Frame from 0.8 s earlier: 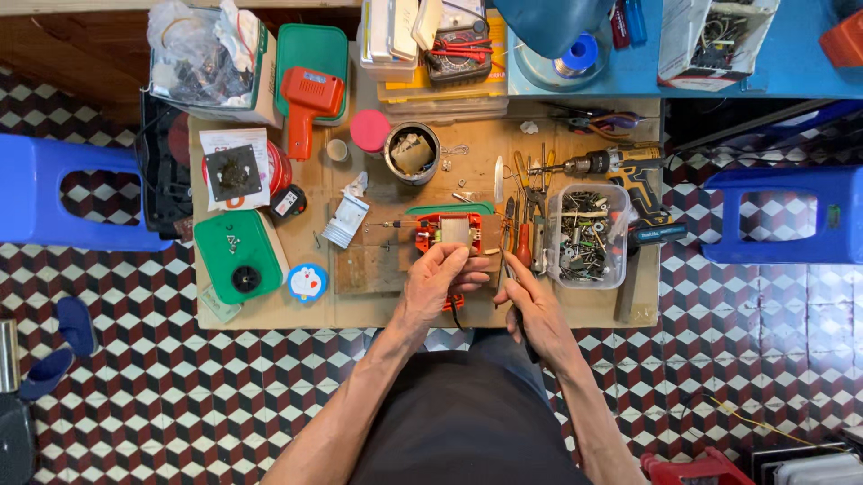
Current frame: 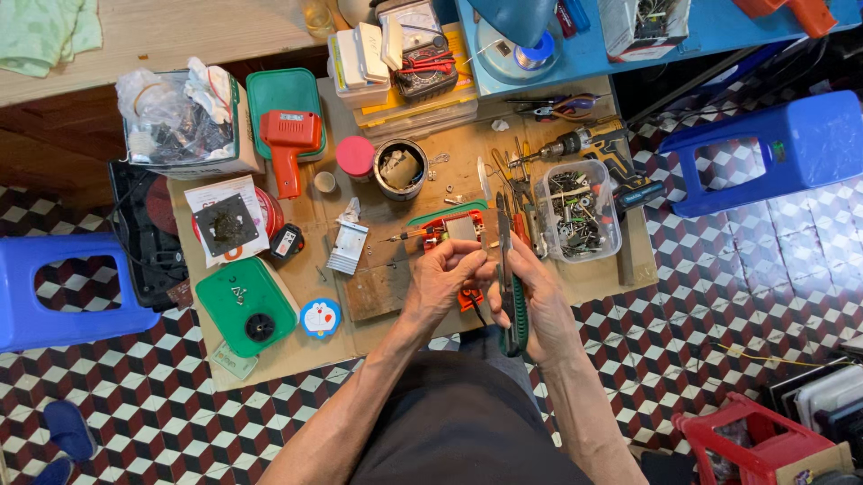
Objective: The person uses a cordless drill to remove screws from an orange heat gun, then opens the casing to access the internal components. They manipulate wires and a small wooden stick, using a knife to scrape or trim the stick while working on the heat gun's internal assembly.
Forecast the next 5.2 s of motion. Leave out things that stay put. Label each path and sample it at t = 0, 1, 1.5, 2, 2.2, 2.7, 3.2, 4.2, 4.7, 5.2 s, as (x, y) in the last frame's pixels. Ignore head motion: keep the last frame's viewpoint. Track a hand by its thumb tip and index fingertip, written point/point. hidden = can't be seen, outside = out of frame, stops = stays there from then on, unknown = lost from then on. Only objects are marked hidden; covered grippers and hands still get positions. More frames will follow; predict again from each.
green and black utility knife: (511, 286) (509, 287) (498, 294) (499, 298) (500, 299) (493, 308) (506, 313) (529, 337) stops
small wooden stick: (491, 247) (487, 236) (478, 232) (478, 236) (479, 237) hidden hidden (506, 278) stops
left hand: (477, 255)/(480, 250) (474, 240)/(479, 233) (473, 240)/(478, 223) (475, 246)/(481, 230) (473, 246)/(479, 232) (473, 250)/(474, 239) (492, 259)/(491, 246) (492, 276)/(493, 282) stops
right hand: (520, 253)/(498, 228) (502, 238)/(488, 242) (495, 253)/(480, 229) (496, 256)/(482, 234) (495, 258)/(480, 236) (482, 270)/(478, 243) (505, 268)/(496, 247) (539, 299)/(510, 281) (537, 296)/(512, 283) (532, 292)/(497, 284)

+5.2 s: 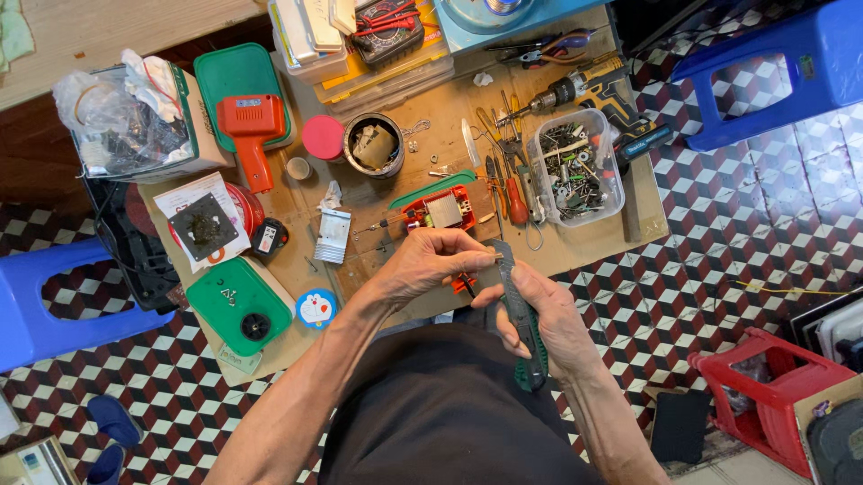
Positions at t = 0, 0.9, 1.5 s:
green and black utility knife: (519, 317) (515, 296) (508, 278)
small wooden stick: (496, 256) (492, 232) (472, 229)
left hand: (481, 259)/(486, 260) (476, 240)/(493, 248) (464, 237)/(478, 238)
right hand: (521, 270)/(484, 262) (509, 236)/(485, 227) (503, 221)/(479, 238)

